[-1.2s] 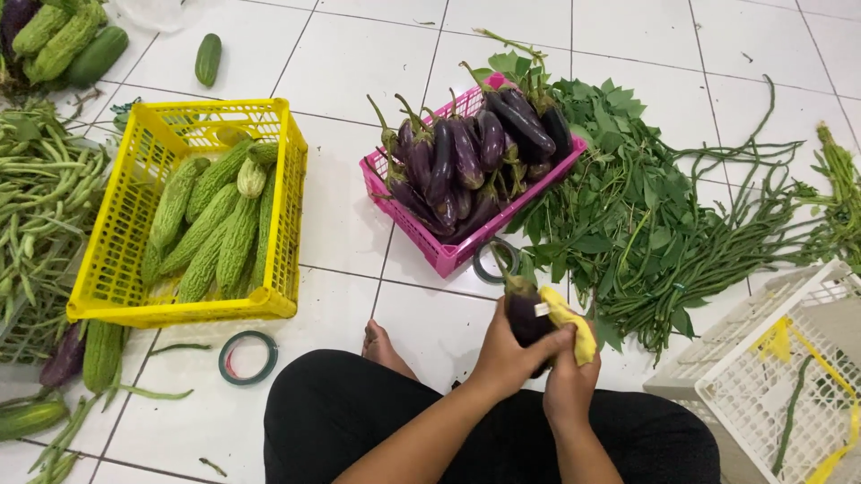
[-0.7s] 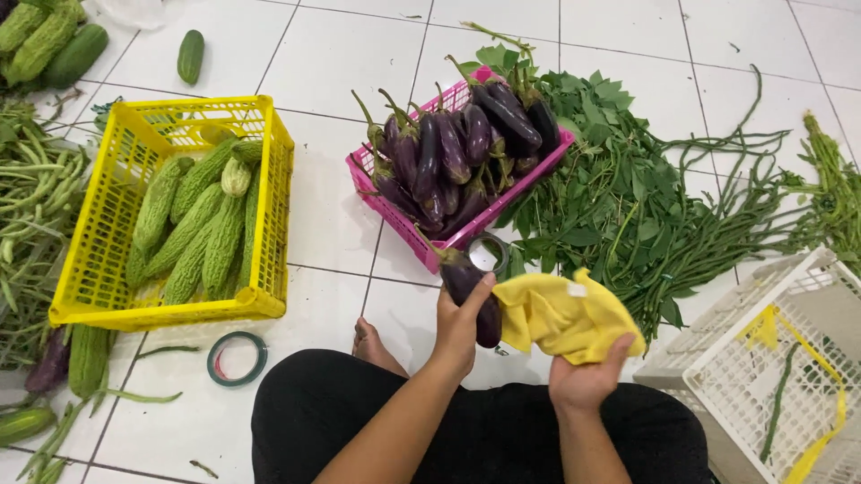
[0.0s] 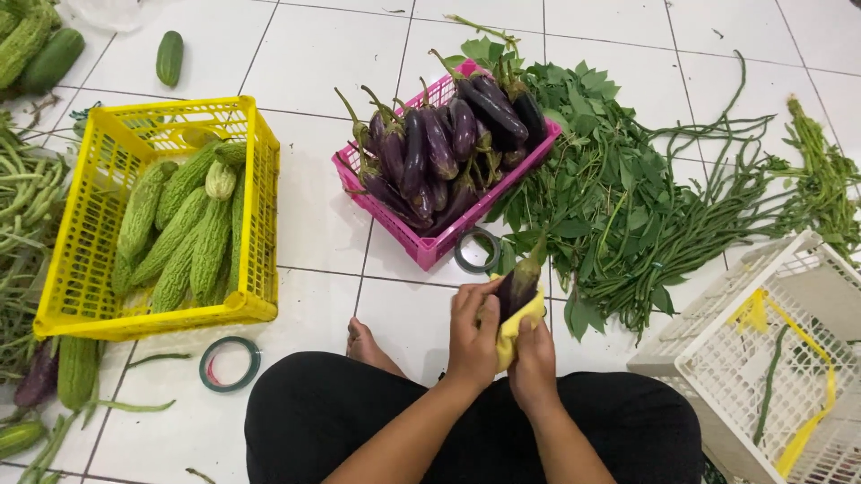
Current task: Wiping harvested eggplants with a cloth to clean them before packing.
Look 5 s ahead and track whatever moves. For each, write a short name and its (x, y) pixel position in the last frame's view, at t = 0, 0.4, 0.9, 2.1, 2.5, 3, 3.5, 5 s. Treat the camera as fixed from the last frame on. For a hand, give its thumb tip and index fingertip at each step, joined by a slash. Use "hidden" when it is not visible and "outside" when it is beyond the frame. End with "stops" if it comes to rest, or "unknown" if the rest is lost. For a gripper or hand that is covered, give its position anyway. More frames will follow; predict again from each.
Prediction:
dark purple eggplant: (517, 290) (498, 294) (531, 299) (519, 296) (502, 294) (495, 290) (552, 307) (563, 325)
yellow cloth: (517, 331) (530, 320) (535, 325) (521, 319) (531, 321) (514, 330) (533, 320) (537, 351)
left hand: (496, 303)/(505, 283) (495, 297)/(504, 284) (527, 327)/(519, 281) (520, 314)/(508, 285) (519, 315)/(503, 288) (509, 306)/(497, 275) (533, 339)/(534, 298) (560, 381)/(536, 329)
right hand: (529, 323)/(511, 314) (528, 313)/(522, 307) (520, 324)/(517, 315) (508, 322)/(506, 319) (515, 318)/(516, 297) (528, 344)/(512, 306) (584, 312)/(552, 306) (550, 329)/(543, 286)

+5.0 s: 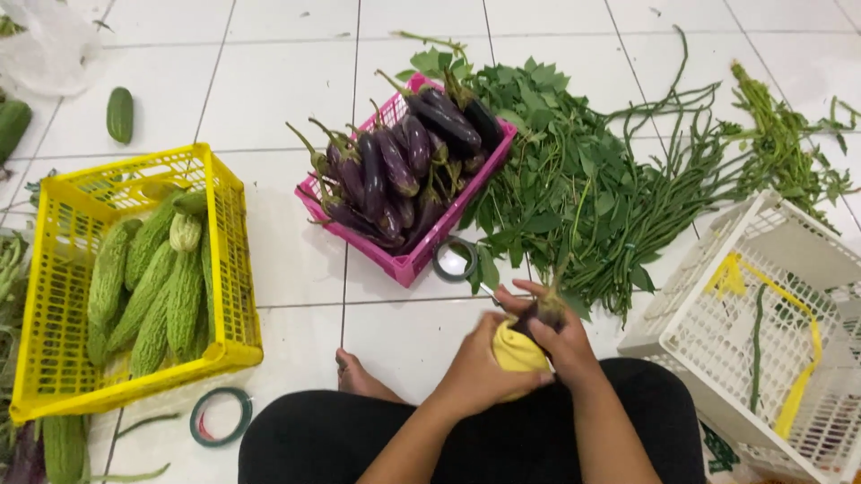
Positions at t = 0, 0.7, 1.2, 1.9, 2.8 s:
dark purple eggplant: (541, 321) (530, 317) (538, 323) (511, 294) (486, 309)
yellow cloth: (518, 352) (509, 358) (528, 396) (473, 315) (477, 327)
left hand: (543, 379)/(515, 329) (526, 383)/(507, 337) (543, 380)/(526, 354) (492, 332)/(494, 293) (504, 347)/(468, 287)
right hand: (528, 328)/(517, 285) (512, 324)/(506, 308) (540, 314)/(515, 299) (482, 329)/(492, 284) (506, 327)/(488, 298)

